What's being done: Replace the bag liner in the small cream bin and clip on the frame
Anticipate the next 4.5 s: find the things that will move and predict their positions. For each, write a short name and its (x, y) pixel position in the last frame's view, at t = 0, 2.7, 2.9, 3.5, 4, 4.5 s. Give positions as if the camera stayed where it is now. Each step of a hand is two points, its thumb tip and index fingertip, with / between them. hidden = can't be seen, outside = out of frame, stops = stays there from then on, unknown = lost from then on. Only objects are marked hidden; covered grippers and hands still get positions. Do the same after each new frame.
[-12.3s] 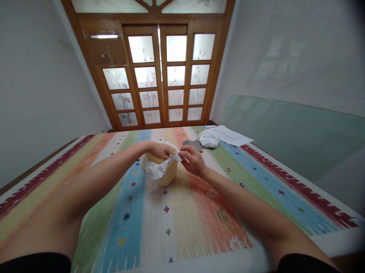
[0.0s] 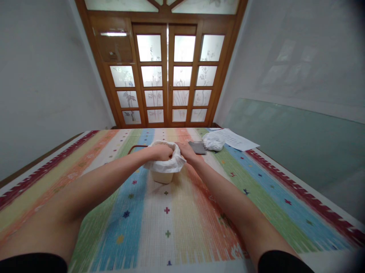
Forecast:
left hand: (170, 160)/(169, 161) (169, 169)/(170, 169) (166, 164)/(167, 165) (168, 160)/(166, 163) (171, 161)/(168, 164) unknown
right hand: (174, 143)/(176, 149) (172, 153)/(171, 150) (175, 140)/(171, 144) (175, 138)/(169, 146) (176, 138)/(168, 139) (172, 140)/(166, 141)

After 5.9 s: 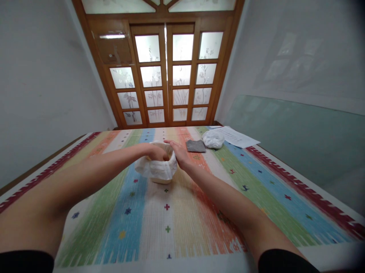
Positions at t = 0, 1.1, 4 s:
white plastic bag liner: (158, 165) (162, 164) (167, 164)

